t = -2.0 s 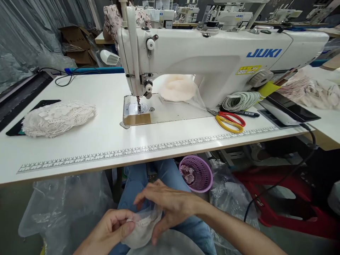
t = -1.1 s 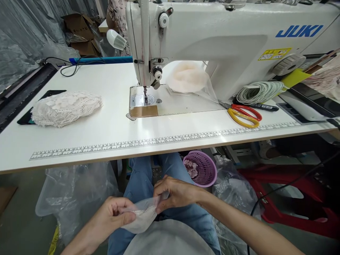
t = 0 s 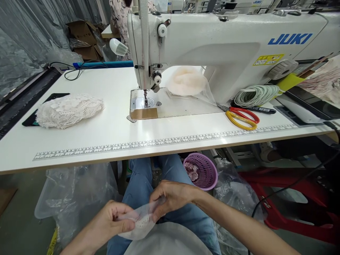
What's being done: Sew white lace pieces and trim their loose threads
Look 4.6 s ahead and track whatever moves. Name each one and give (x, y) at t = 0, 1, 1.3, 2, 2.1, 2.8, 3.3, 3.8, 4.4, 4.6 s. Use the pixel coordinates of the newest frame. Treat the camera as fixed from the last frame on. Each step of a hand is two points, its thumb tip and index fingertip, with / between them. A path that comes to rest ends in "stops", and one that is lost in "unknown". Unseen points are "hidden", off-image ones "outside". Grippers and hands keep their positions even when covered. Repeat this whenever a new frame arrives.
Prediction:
white lace piece with sheer mesh: (140, 221) (140, 224) (141, 221) (140, 222) (141, 223) (143, 220) (144, 218) (144, 215) (144, 212) (144, 212)
left hand: (139, 221)/(139, 227) (140, 225)/(140, 228) (140, 220)/(134, 231) (141, 219)/(141, 230) (141, 217)/(142, 230) (140, 220)/(140, 225) (142, 215)/(138, 224) (140, 215)/(139, 220) (144, 212)/(145, 213) (144, 212)/(144, 214)

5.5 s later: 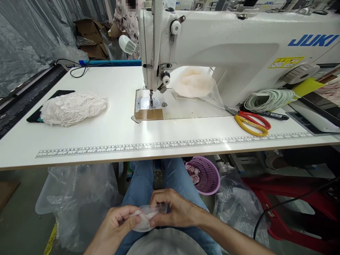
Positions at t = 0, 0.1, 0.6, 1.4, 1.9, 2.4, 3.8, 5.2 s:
white lace piece with sheer mesh: (145, 218) (144, 218) (145, 218) (142, 221) (145, 231) (142, 230) (150, 229) (150, 228)
left hand: (144, 212)/(148, 218) (144, 212)/(148, 218) (143, 212)/(148, 216) (139, 214)/(138, 224) (146, 226)/(145, 234) (130, 225)/(124, 238) (144, 231)/(138, 240) unknown
right hand: (148, 230)/(154, 218) (147, 228)/(154, 218) (148, 228)/(152, 217) (154, 228)/(154, 220) (157, 236)/(155, 227) (161, 228)/(158, 222) (179, 236)/(158, 215) (168, 229)/(161, 228)

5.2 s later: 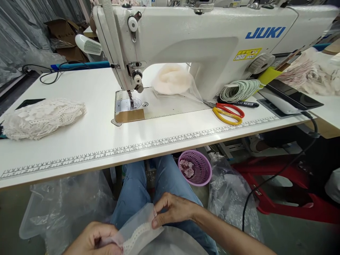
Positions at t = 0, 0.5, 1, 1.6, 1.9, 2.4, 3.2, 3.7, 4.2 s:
white lace piece with sheer mesh: (137, 232) (135, 231) (135, 231) (135, 235) (134, 231) (133, 240) (132, 241) (132, 240) (135, 237)
right hand: (154, 229)/(149, 229) (153, 225)/(147, 227) (148, 232)/(141, 225) (146, 228)/(138, 225) (143, 226)/(137, 223) (137, 240)/(136, 235) (150, 245)/(145, 237) (155, 239)/(149, 234) (157, 239)/(151, 233)

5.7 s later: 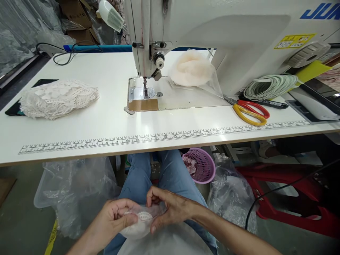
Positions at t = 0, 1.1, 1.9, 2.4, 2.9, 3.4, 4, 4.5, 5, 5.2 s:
left hand: (142, 211)/(144, 211) (143, 216)/(145, 215) (137, 213)/(142, 216) (136, 209)/(135, 225) (130, 212)/(132, 221) (138, 219)/(138, 227) (137, 216)/(139, 223) (137, 218)/(143, 214) (140, 216)/(142, 217) (139, 221)/(141, 212)
right hand: (156, 245)/(150, 209) (152, 228)/(150, 219) (150, 214)/(146, 205) (152, 233)/(147, 219) (153, 232)/(151, 221) (157, 227)/(153, 221) (154, 228)/(151, 219) (153, 224)/(151, 217) (147, 230)/(146, 218) (149, 221)/(147, 208)

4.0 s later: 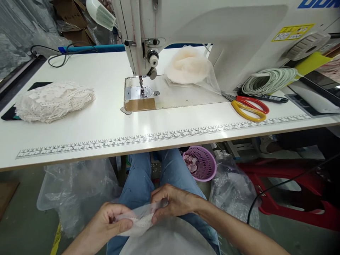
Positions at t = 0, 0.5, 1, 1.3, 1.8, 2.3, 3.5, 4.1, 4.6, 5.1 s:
white lace piece with sheer mesh: (139, 221) (139, 219) (137, 222) (139, 219) (135, 222) (154, 203) (151, 204) (154, 203) (160, 204) (160, 213)
white floral lace piece: hidden hidden hidden hidden hidden (69, 132) (82, 128) stops
left hand: (137, 218)/(139, 223) (136, 220)/(143, 214) (140, 217)/(142, 218) (138, 222)/(141, 213) (136, 219)/(138, 204) (44, 96)/(39, 88) (160, 202)/(159, 202) (157, 189)/(157, 191) (166, 194)/(164, 193) (170, 210)/(164, 217)
right hand: (154, 229)/(151, 219) (153, 225)/(151, 217) (146, 231)/(146, 219) (149, 222)/(147, 209) (145, 228)/(150, 212) (156, 202)/(155, 185) (159, 195)/(156, 197) (188, 180)/(184, 185) (173, 196)/(169, 199) (172, 228)/(162, 202)

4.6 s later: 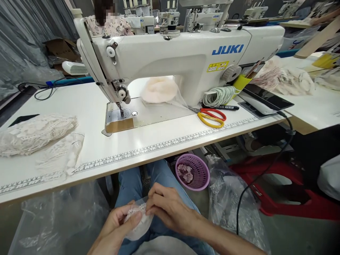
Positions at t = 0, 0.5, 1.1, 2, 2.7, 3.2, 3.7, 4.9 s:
white lace piece with sheer mesh: (138, 220) (138, 229) (134, 235) (121, 212) (107, 136) (117, 126) (116, 124) (113, 114)
left hand: (142, 209)/(145, 209) (145, 224)/(143, 234) (140, 226)/(138, 239) (135, 200)/(130, 198) (107, 119)/(116, 118) (121, 120)/(125, 117) (114, 116)/(123, 112) (120, 122)/(127, 123)
right hand: (148, 208)/(147, 213) (149, 243)/(140, 218) (145, 246)/(146, 235) (136, 202)/(128, 203) (121, 123)/(122, 130) (123, 121)/(124, 126) (126, 116)/(123, 117) (122, 120)/(123, 117)

